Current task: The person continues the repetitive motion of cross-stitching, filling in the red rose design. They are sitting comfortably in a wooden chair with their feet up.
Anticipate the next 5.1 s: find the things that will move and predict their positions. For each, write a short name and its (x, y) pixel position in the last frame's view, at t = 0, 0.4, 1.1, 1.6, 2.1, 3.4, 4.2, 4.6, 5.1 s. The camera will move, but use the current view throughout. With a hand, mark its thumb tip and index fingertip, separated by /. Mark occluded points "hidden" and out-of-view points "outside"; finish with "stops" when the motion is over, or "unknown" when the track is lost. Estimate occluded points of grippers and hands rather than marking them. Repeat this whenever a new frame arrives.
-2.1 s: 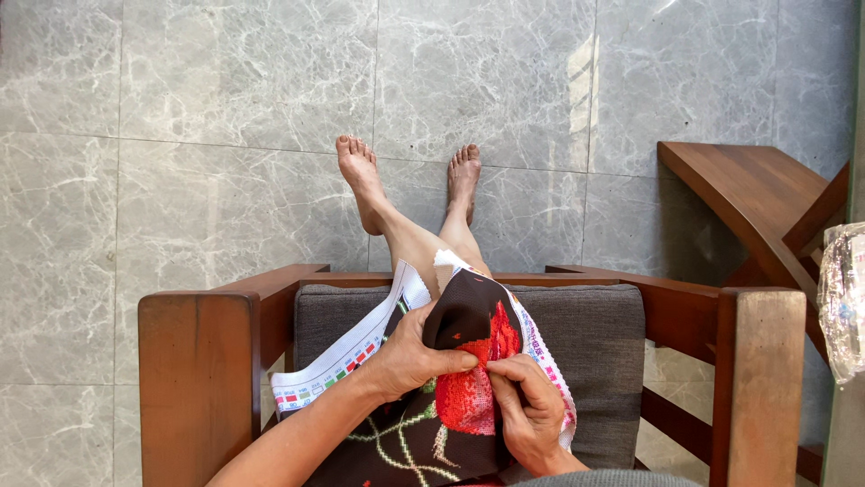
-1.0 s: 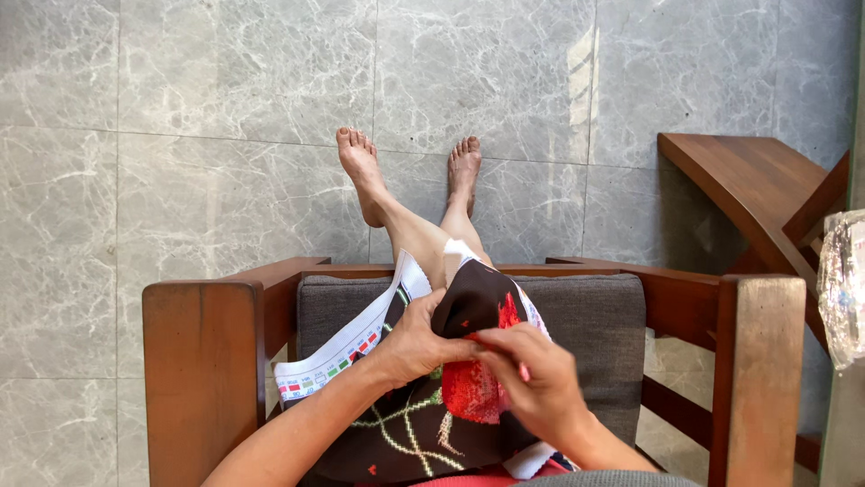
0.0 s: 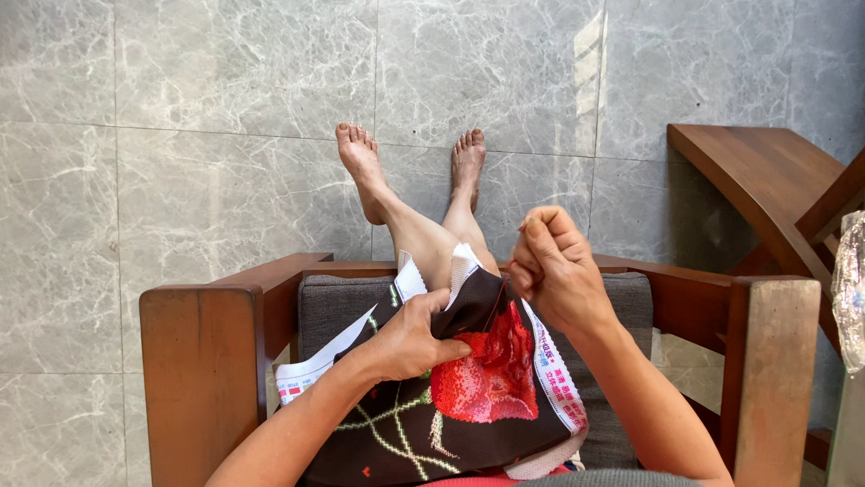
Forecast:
needle with red thread: (520, 227) (536, 267) (483, 345) (480, 347) (479, 348) (484, 359) (473, 356) (403, 416) (475, 388)
left hand: (478, 349)/(460, 327) (473, 345)/(460, 324) (465, 333)/(469, 299) (467, 338)/(470, 308) (467, 340)/(469, 312) (473, 354)/(474, 331) (477, 343)/(471, 321) stops
right hand: (532, 223)/(526, 229) (551, 264)/(537, 274) (492, 352)/(489, 345) (488, 360)/(486, 343) (496, 357)/(487, 345) (492, 359)/(489, 358) (486, 364)/(479, 355) (406, 444)/(414, 444) (360, 479)/(370, 468)

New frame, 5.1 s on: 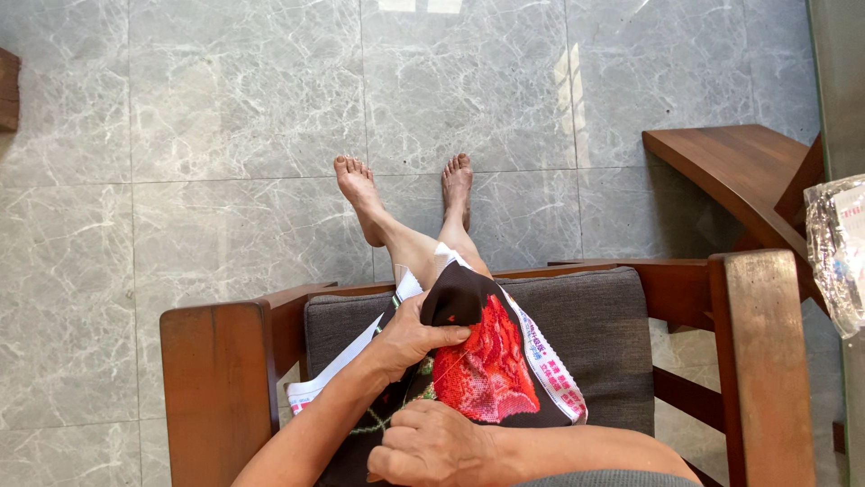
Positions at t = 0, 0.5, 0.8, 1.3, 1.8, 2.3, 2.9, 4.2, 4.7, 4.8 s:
needle with red thread: (468, 369) (531, 338) (535, 360) (479, 348) (487, 343) (468, 345) (465, 342) stops
left hand: (471, 335)/(467, 313) (468, 347)/(465, 325) (468, 343)/(462, 318) (462, 337)/(460, 311) (447, 331)/(448, 305) (450, 330)/(446, 307) (451, 332)/(449, 306) stops
right hand: (368, 466)/(378, 456) (550, 368)/(542, 370) (570, 383)/(559, 379) (490, 355)/(485, 347) (504, 347)/(493, 346) (484, 350)/(477, 347) (477, 349)/(475, 341) (478, 343)/(473, 335) stops

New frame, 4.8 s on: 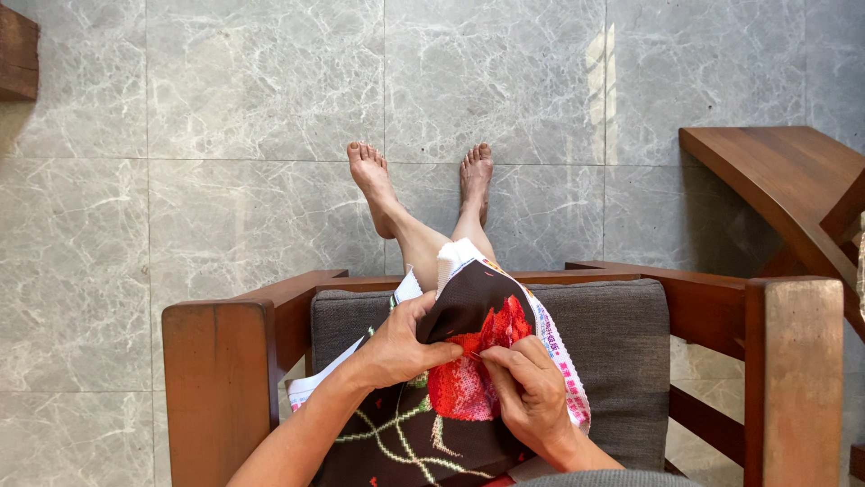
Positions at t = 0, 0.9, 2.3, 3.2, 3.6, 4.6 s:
dark cross-stitch fabric with red rose: (427, 395) (429, 402) (431, 400) (429, 403) (424, 398) (418, 372)
needle with red thread: (476, 354) (482, 361) (482, 361) (463, 344) (455, 297) (500, 290)
left hand: (461, 348)/(466, 319) (474, 357)/(473, 324) (475, 357)/(469, 331) (477, 347)/(473, 316) (468, 342)/(468, 320) (436, 445)/(418, 459)
right hand: (488, 360)/(482, 352) (494, 364)/(488, 361) (491, 364)/(486, 364) (469, 343)/(473, 351) (463, 298)/(457, 311) (515, 276)/(510, 280)

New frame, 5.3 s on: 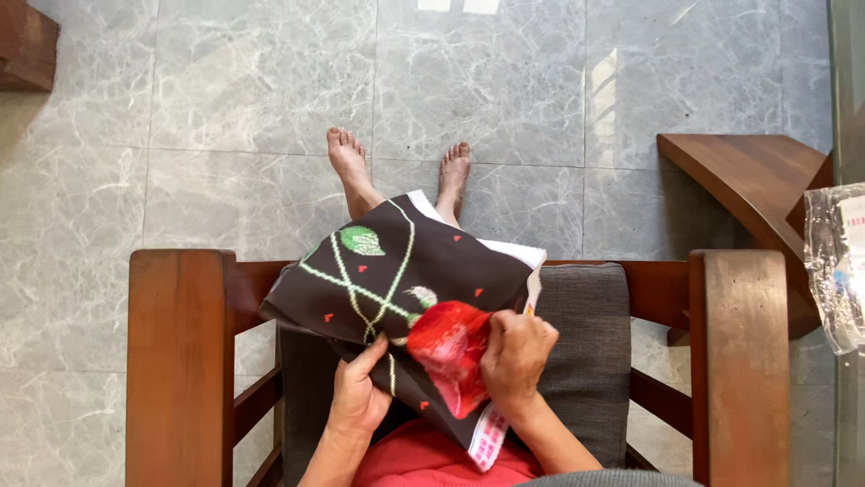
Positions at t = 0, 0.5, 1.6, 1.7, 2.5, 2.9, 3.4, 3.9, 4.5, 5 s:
needle with red thread: (492, 319) (467, 284) (478, 315) (481, 313) (496, 332) (497, 343) (457, 340) stops
left hand: (386, 337)/(382, 316) (400, 379)/(401, 360) (423, 341)/(418, 331) (428, 334)/(419, 329) (439, 336)/(419, 308) (438, 338)/(422, 312) (440, 338)/(425, 313) (438, 334)/(422, 304) stops
right hand: (501, 320)/(496, 321) (451, 295)/(468, 275) (464, 324)/(483, 299) (471, 323)/(485, 300) (523, 347)/(507, 346) (532, 355)/(521, 352) (473, 351)/(463, 337) stops

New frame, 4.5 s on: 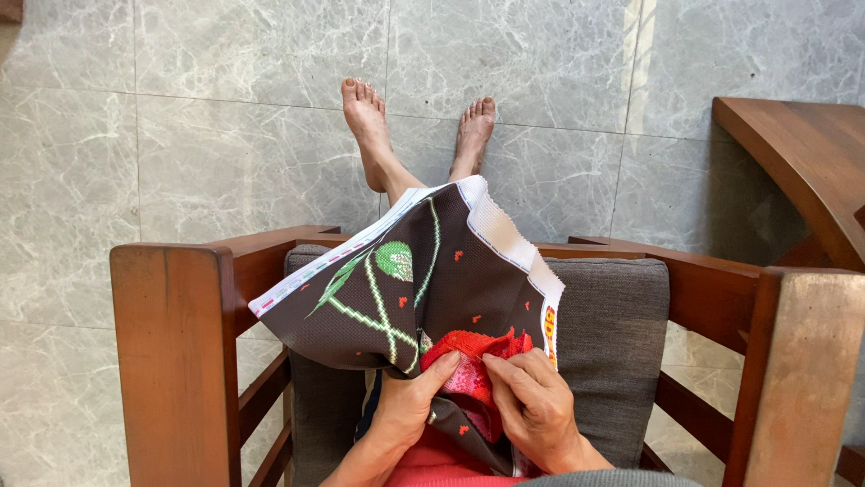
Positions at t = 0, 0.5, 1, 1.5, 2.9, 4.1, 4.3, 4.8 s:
left hand: (458, 353)/(436, 312) (458, 353)/(438, 315) (460, 358)/(432, 322) (456, 357)/(430, 319) (457, 356)/(432, 321) (470, 360)/(460, 329) (471, 363)/(475, 348) (473, 363)/(470, 338)

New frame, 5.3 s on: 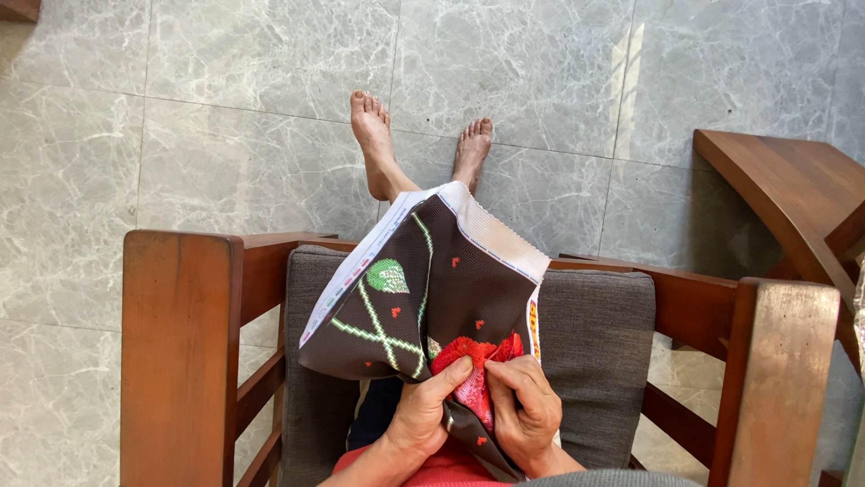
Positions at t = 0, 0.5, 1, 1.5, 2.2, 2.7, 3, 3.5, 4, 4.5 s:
dark cross-stitch fabric with red rose: (427, 322) (428, 321) (430, 322) (430, 322) (429, 321) (426, 319) (430, 306) (424, 302) (411, 304) (407, 305)
needle with red thread: (482, 363) (481, 364) (481, 366) (481, 364) (480, 365) (485, 360) (461, 342) (466, 262) (510, 303) (497, 315)
left hand: (471, 363)/(470, 336) (470, 358)/(475, 342) (470, 359)/(474, 346) (470, 358)/(477, 345) (471, 356)/(474, 349) (483, 367)/(470, 338) (466, 344)/(456, 332) (464, 337)/(452, 325) (448, 329)/(405, 296) (441, 326)/(434, 309)
right hand: (490, 373)/(488, 365) (489, 375)/(485, 367) (486, 377)/(485, 368) (487, 375)/(484, 367) (484, 372)/(482, 370) (496, 362)/(492, 347) (467, 337)/(475, 342) (474, 251)/(472, 269) (531, 290)/(524, 296) (524, 320)/(519, 317)

